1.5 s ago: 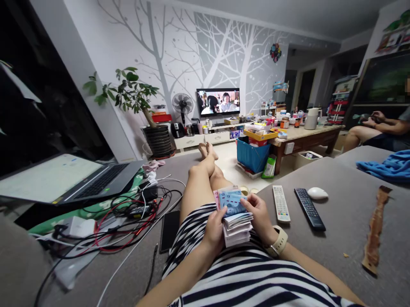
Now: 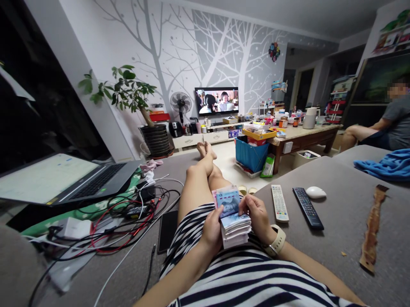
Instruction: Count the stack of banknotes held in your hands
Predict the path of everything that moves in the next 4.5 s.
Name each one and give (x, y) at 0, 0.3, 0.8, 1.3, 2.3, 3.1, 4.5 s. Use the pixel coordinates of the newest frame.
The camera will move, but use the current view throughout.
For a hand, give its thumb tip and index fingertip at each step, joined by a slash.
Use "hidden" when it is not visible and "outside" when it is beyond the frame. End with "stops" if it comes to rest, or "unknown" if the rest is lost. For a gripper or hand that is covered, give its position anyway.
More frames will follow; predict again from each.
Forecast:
right hand: (245, 196)/(241, 211) (240, 198)/(246, 202) (242, 198)/(245, 209) stops

